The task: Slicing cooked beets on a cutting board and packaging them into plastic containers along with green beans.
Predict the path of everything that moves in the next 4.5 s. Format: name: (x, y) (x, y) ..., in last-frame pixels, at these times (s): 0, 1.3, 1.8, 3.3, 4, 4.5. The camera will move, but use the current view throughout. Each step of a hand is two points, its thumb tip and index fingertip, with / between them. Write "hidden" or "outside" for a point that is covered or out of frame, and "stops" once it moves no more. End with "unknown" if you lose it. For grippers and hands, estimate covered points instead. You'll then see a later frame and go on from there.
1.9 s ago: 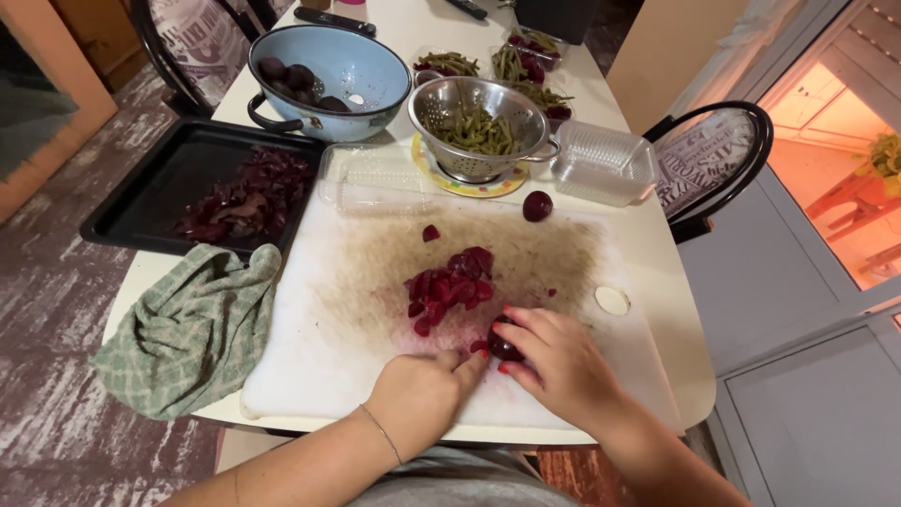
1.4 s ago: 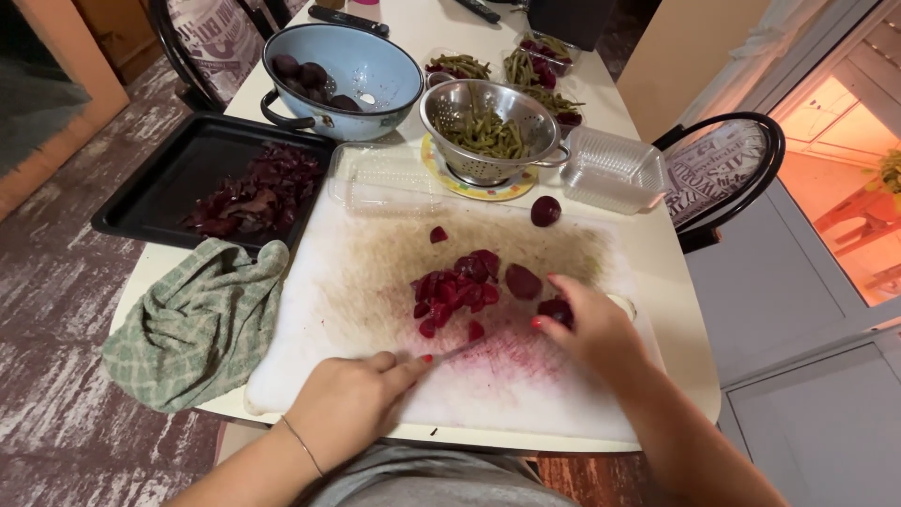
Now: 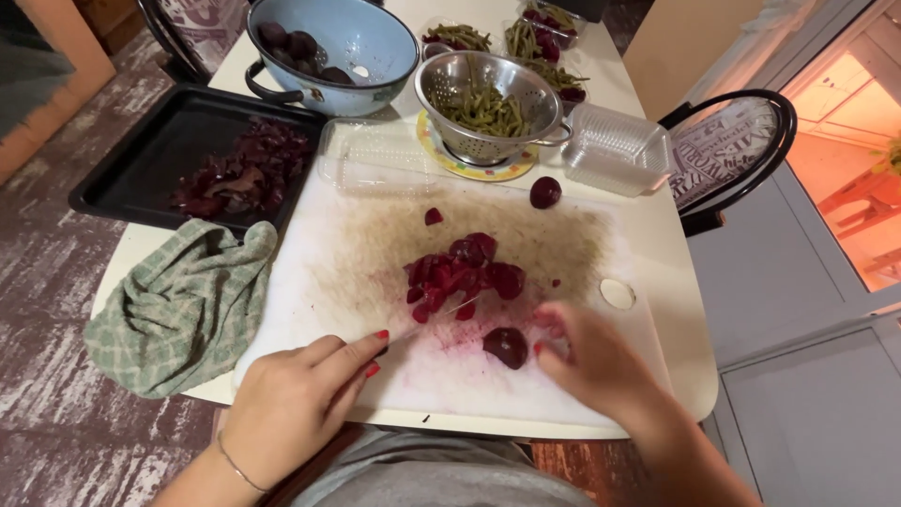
small kitchen knife: (400, 335) (386, 352) (428, 343) (432, 364) (449, 357) (417, 368)
peeled beet piece: (505, 346) (489, 343) (474, 342) (474, 350) stops
left hand: (367, 372)/(387, 336) (359, 376)/(377, 356) (402, 385)/(415, 344) (405, 410)/(426, 365) (418, 409)/(437, 361) (379, 406)/(400, 375)
right hand: (540, 350)/(534, 317) (473, 364)/(473, 326) (476, 362)/(492, 337) (474, 365)/(492, 348) (471, 367)/(495, 352) (475, 371)/(495, 357)

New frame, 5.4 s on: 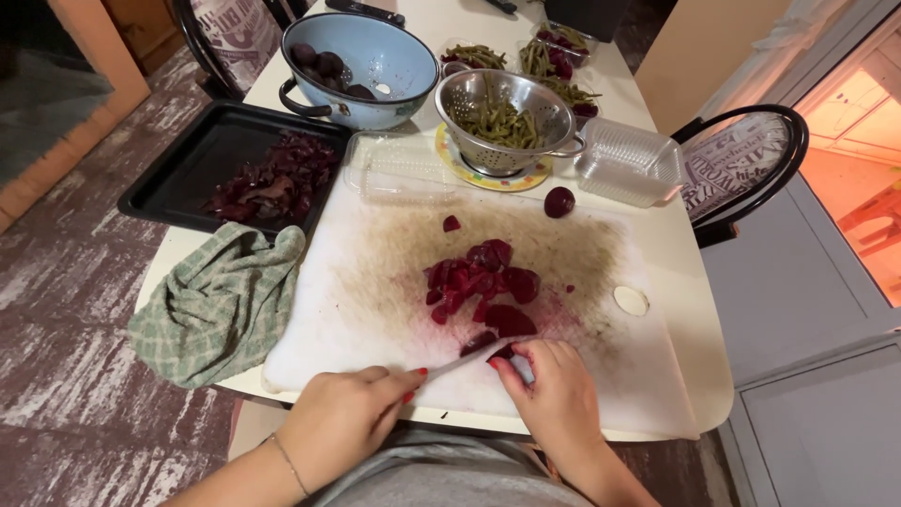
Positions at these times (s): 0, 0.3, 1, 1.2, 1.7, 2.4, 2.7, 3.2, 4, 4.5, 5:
small kitchen knife: (436, 372) (462, 367) (473, 365) (448, 368) (452, 331) (449, 312) (447, 301) (416, 312) (504, 323) (420, 301) (482, 330)
peeled beet half: (521, 284) (521, 284) (521, 284) (521, 284) (521, 284) (539, 251) (546, 262) (528, 339) (533, 337) (516, 328) (509, 336)
left hand: (405, 401)/(427, 375) (429, 406)/(449, 372) (444, 407)/(462, 369) (420, 396)/(439, 371) (423, 353)/(443, 336) (418, 324)/(438, 311) (423, 304)/(439, 292) (384, 326)/(406, 305) (475, 327)/(498, 326) (384, 324)/(406, 304) (443, 377)/(476, 330)
right hand: (497, 365)/(514, 355) (501, 367)/(516, 366) (499, 364)/(512, 360) (497, 358)/(512, 343) (537, 281)/(515, 272) (539, 260)/(544, 239) (557, 252)/(558, 240) (542, 331)/(526, 309) (524, 358)/(527, 318) (503, 340)/(525, 303) (505, 346)/(524, 326)

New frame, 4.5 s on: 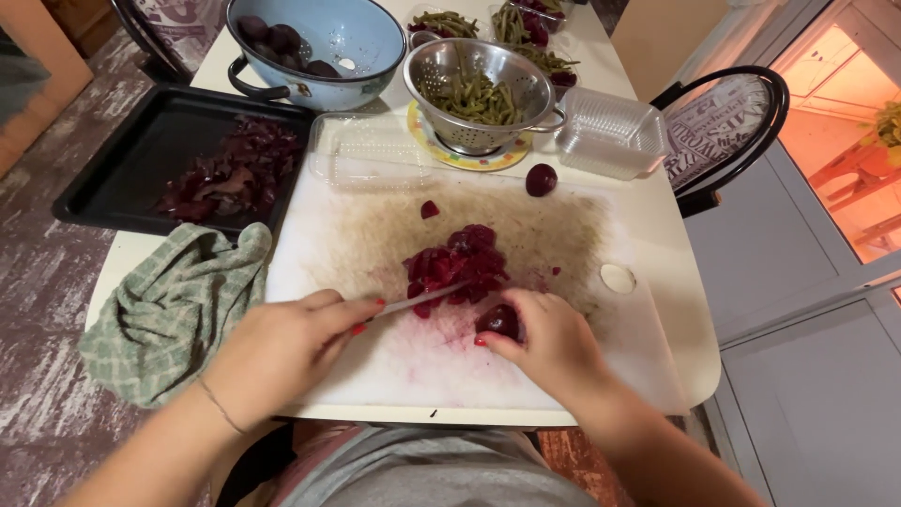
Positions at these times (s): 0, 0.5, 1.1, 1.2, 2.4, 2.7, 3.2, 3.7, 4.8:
small kitchen knife: (394, 307) (463, 330) (435, 349) (447, 346) (472, 342) (455, 357) (464, 350) (462, 360) (485, 347)
peeled beet half: (498, 324) (492, 331) (492, 330) (493, 332) (495, 336) (495, 336) (497, 337) (497, 340) (502, 345)
left hand: (356, 336)/(379, 311) (424, 382)/(456, 332) (394, 407)/(424, 353) (412, 401)/(439, 348) (434, 389)/(463, 341) (421, 408)/(445, 357) (426, 405)/(454, 351) (431, 407)/(452, 358) (450, 394)/(478, 346)
right hand: (485, 338)/(506, 296) (488, 343)/(507, 320) (487, 347)/(508, 325) (486, 347)/(508, 325) (488, 350)/(511, 331) (489, 350)/(511, 335) (497, 353)/(512, 338) (496, 353)/(511, 338) (501, 352)/(509, 346)

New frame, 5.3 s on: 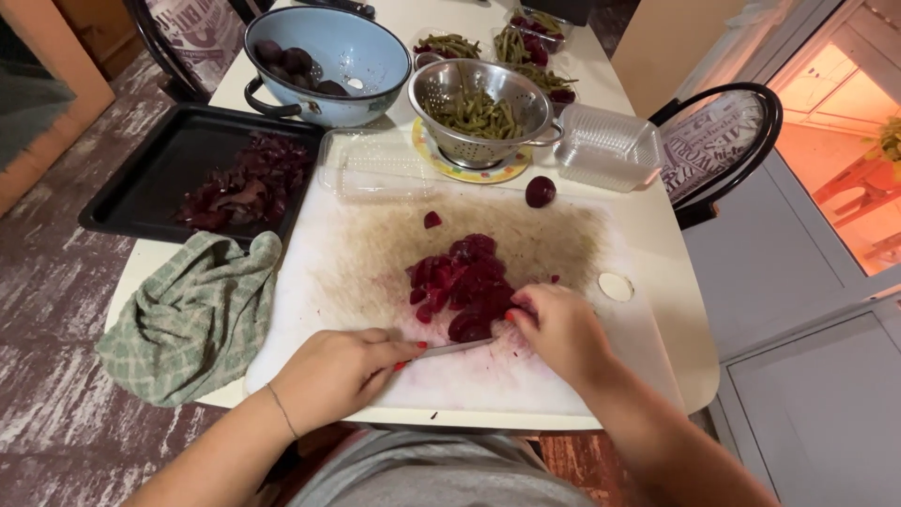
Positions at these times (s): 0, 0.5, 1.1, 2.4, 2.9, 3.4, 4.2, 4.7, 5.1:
small kitchen knife: (434, 351) (426, 299) (416, 285) (421, 307) (422, 321) (480, 338) (463, 356) (430, 345) (434, 354)
round peeled beet: (541, 192) (538, 185) (544, 250) (545, 323) (502, 331) (501, 336) (494, 332) (548, 313) (518, 343)
left hand: (391, 367)/(423, 349) (388, 319)/(413, 298) (377, 299)/(400, 283) (397, 336)/(407, 307) (385, 348)/(408, 319) (442, 391)/(467, 338) (430, 400)/(453, 361) (398, 385)/(412, 355) (389, 380)/(420, 357)
right hand: (513, 313)/(515, 302) (535, 181)/(542, 158) (532, 266)/(532, 242) (544, 351)/(544, 308) (506, 350)/(502, 313) (510, 364)/(526, 346) (496, 357)/(479, 336) (539, 330)/(541, 298) (508, 370)/(504, 331)

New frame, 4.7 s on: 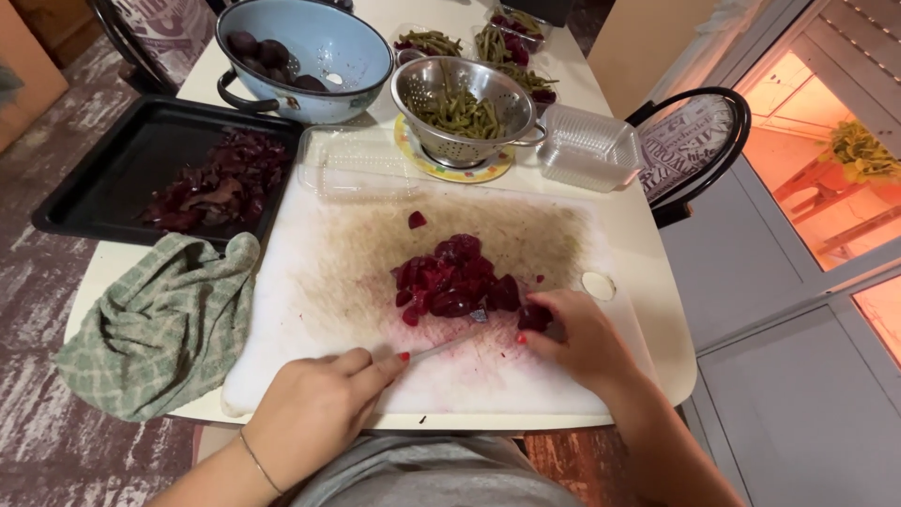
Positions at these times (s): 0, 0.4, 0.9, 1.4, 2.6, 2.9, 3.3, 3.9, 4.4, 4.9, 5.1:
small kitchen knife: (420, 353) (426, 363) (477, 341) (419, 346) (442, 348) (428, 356) (448, 353) (454, 359) (408, 383) (417, 333) (409, 319)
round peeled beet: (535, 317) (506, 349) (501, 346) (496, 344) (476, 340) (477, 339) (477, 341) (476, 341) (475, 342) (439, 326) (433, 321)
left hand: (388, 395)/(402, 364) (380, 391)/(412, 367) (440, 355)/(466, 342) (379, 368)/(408, 347) (411, 394)/(433, 351) (398, 404)/(418, 360) (418, 398)/(438, 359) (424, 406)/(442, 364) (375, 417)/(396, 387) (382, 368)/(402, 337) (376, 349)/(399, 320)
right hand: (526, 334)/(528, 302) (498, 376)/(493, 337) (492, 366)/(487, 332) (484, 360)/(491, 330) (467, 352)/(494, 346) (470, 355)/(496, 345) (477, 357)/(492, 349) (483, 365)/(496, 361) (486, 364)/(496, 353) (507, 296)/(485, 270) (499, 313)/(488, 274)

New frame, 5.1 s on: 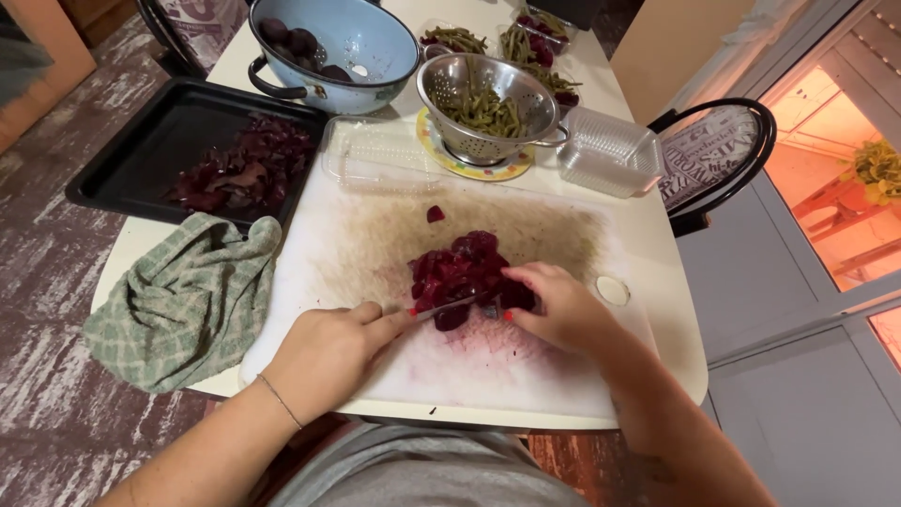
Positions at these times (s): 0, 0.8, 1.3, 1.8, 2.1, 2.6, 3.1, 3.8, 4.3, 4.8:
small kitchen knife: (427, 313) (474, 345) (501, 336) (453, 327) (490, 337) (450, 354) (470, 358) (486, 357) (482, 359) (459, 375)
peeled beet half: (517, 294) (518, 350) (518, 351) (513, 342) stops
left hand: (393, 340)/(416, 313) (439, 365)/(460, 346) (466, 349)/(487, 345) (431, 362)/(447, 330) (451, 372)/(481, 341) (419, 398)/(443, 358) (440, 395)/(464, 359) (458, 395)/(482, 357) (448, 398)/(471, 362) (429, 401)/(452, 376)
right hand: (515, 312)/(505, 274) (526, 369)/(518, 323) (516, 365)/(512, 335) (498, 357)/(533, 327) (506, 358)/(523, 342) (504, 360)/(523, 349) (503, 360)/(525, 347) (511, 363)/(525, 351) (516, 367)/(527, 362) (515, 368)/(527, 365)

